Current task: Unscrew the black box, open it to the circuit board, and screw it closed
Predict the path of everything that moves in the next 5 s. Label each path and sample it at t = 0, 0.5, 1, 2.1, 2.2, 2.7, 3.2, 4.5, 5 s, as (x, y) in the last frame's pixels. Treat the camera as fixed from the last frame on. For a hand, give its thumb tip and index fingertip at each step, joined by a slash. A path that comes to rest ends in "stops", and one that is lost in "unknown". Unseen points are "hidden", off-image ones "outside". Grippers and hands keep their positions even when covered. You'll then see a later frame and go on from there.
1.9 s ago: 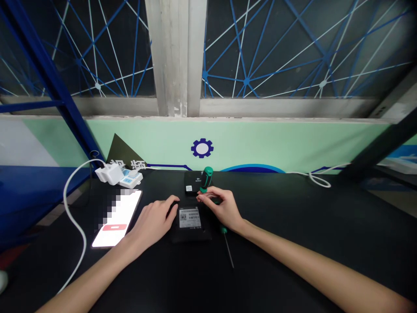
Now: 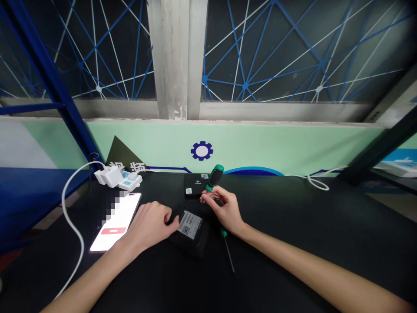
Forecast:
green and black screwdriver: (210, 187) (208, 192) (206, 195) stops
left hand: (175, 216)/(161, 227) (178, 210)/(181, 202) (178, 210)/(177, 207) stops
right hand: (202, 196)/(204, 197) (203, 201)/(206, 205) (199, 203)/(207, 207) (200, 202)/(206, 207) (201, 201)/(202, 207) (199, 201)/(204, 209) (201, 201)/(199, 206) (200, 202)/(204, 208) (199, 202)/(204, 209)

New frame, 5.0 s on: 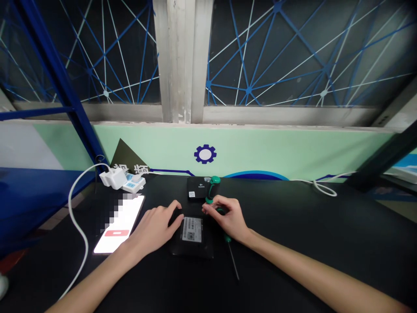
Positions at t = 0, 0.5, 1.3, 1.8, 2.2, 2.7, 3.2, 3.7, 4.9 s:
green and black screwdriver: (210, 199) (209, 198) (208, 199) (207, 200) (216, 193) (216, 193) (215, 197) (210, 202) (209, 202)
left hand: (181, 213)/(180, 211) (181, 214)/(180, 211) (181, 215)/(178, 213) (181, 217)/(175, 216) (181, 218)/(169, 222) (180, 219)/(169, 233) (177, 214)/(180, 203) (177, 213)/(180, 206) (178, 211)/(184, 207)

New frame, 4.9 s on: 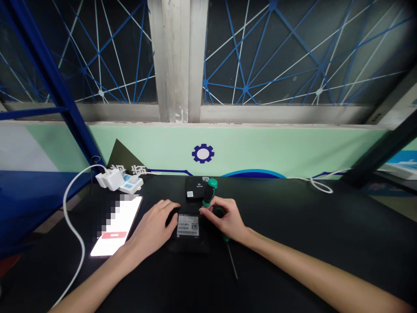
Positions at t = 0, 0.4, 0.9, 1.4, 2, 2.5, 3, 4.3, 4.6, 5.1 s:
green and black screwdriver: (207, 202) (207, 202) (207, 203) (205, 202) (205, 201) (205, 201) (204, 201) (213, 215) (211, 226) (221, 233)
right hand: (201, 209)/(207, 215) (203, 208)/(201, 214) (203, 209)/(201, 212) (201, 208)/(206, 213) (202, 209)/(203, 214) (202, 209)/(200, 215) (201, 209)/(203, 214) (209, 196)/(212, 190) (205, 200)/(206, 200) (208, 206)/(206, 208)

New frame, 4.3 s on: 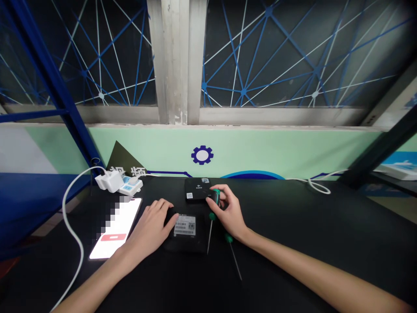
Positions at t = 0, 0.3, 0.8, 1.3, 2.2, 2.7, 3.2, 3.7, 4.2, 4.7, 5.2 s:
black TV box: (185, 230) (185, 230) (185, 230) (184, 221) (181, 214) (181, 224) (179, 225) (175, 229) (170, 220) (166, 212) (167, 203)
green and black screwdriver: (212, 217) (210, 227) (221, 235) (221, 240) (221, 240) (221, 240) (221, 240) (217, 238) (218, 237) (217, 236) (218, 230)
left hand: (177, 213)/(174, 210) (177, 212)/(175, 210) (180, 216)/(176, 210) (178, 207)/(175, 197) (161, 194)/(172, 196) (171, 204)/(176, 199) (178, 213)/(177, 206) (175, 213)/(168, 205) (165, 209)/(151, 214) (169, 213)/(170, 207) (165, 218)/(177, 202)
right hand: (208, 197)/(211, 191) (205, 201)/(206, 201) (208, 208)/(206, 210) (197, 213)/(194, 201) (198, 227)/(191, 216) (197, 252)/(190, 236) (205, 207)/(205, 208) (206, 215)/(211, 214) (208, 213)/(212, 213) (208, 212)/(213, 212) (215, 206)/(219, 207)

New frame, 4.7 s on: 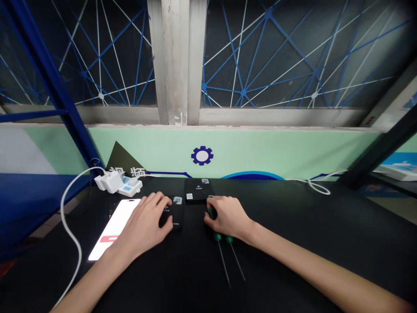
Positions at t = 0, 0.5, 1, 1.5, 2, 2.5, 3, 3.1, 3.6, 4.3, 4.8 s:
black TV box: (166, 213) (166, 204) (166, 197) (167, 193) stops
black TV box: (199, 190) (199, 190) (199, 190) (199, 190) (199, 191) (197, 203) (197, 219) (197, 220) (196, 228) (193, 234) (194, 234)
green and black screwdriver: (218, 237) (219, 231) (221, 227) (218, 234) (218, 234) (218, 234) (218, 234) (218, 234) (218, 234) (226, 232) (222, 231)
green and black screwdriver: (229, 239) (234, 235) (236, 231) (243, 241) (243, 241) (243, 241) (243, 241) (243, 241) (243, 241) (248, 234) (234, 233)
left hand: (169, 214)/(171, 208) (165, 218)/(177, 202) (167, 208)/(174, 204) (175, 213)/(176, 196) (175, 212)/(176, 195) (175, 213)/(176, 195) (172, 211)/(176, 195) (173, 211)/(176, 196) (185, 218)/(179, 208) (185, 225)/(177, 216) (184, 225)/(177, 216)
right hand: (209, 213)/(213, 212) (215, 206)/(219, 208) (217, 203)/(223, 205) (209, 200)/(210, 192) (211, 217)/(198, 196) (210, 219)/(198, 210) (215, 227)/(207, 231) (216, 231)/(207, 234) (209, 220)/(212, 227) (214, 213)/(226, 205) (213, 211)/(216, 208)

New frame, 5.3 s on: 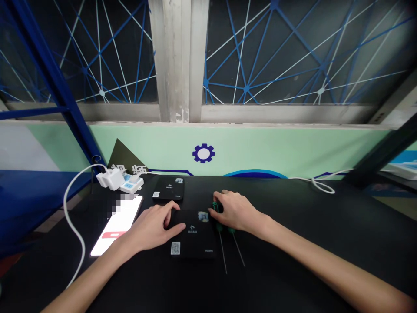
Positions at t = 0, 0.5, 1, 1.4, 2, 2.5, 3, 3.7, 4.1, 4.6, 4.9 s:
black TV box: (193, 233) (192, 234) (190, 230) (191, 228) (191, 218) (191, 210) (187, 218) (186, 227) stops
green and black screwdriver: (220, 229) (220, 233) (220, 233) (220, 233) (220, 233) (220, 233) (220, 233) (220, 233) (220, 233) (219, 226) (216, 210)
left hand: (185, 224)/(179, 213) (186, 228)/(179, 214) (183, 224)/(176, 212) (183, 216)/(178, 207) (173, 195)/(173, 204) (172, 198)/(171, 211) (175, 200)/(176, 207) (177, 213)/(176, 206) (178, 214)/(176, 204) (179, 215)/(180, 204) (179, 216)/(181, 205)
right hand: (211, 209)/(216, 204) (210, 201)/(216, 200) (205, 247)/(196, 210) (204, 245)/(195, 206) (200, 220)/(195, 196) (204, 212)/(199, 200) (203, 237)/(196, 233) (207, 220)/(205, 207) (221, 237)/(210, 198) (221, 233)/(214, 205) (218, 214)/(211, 186)

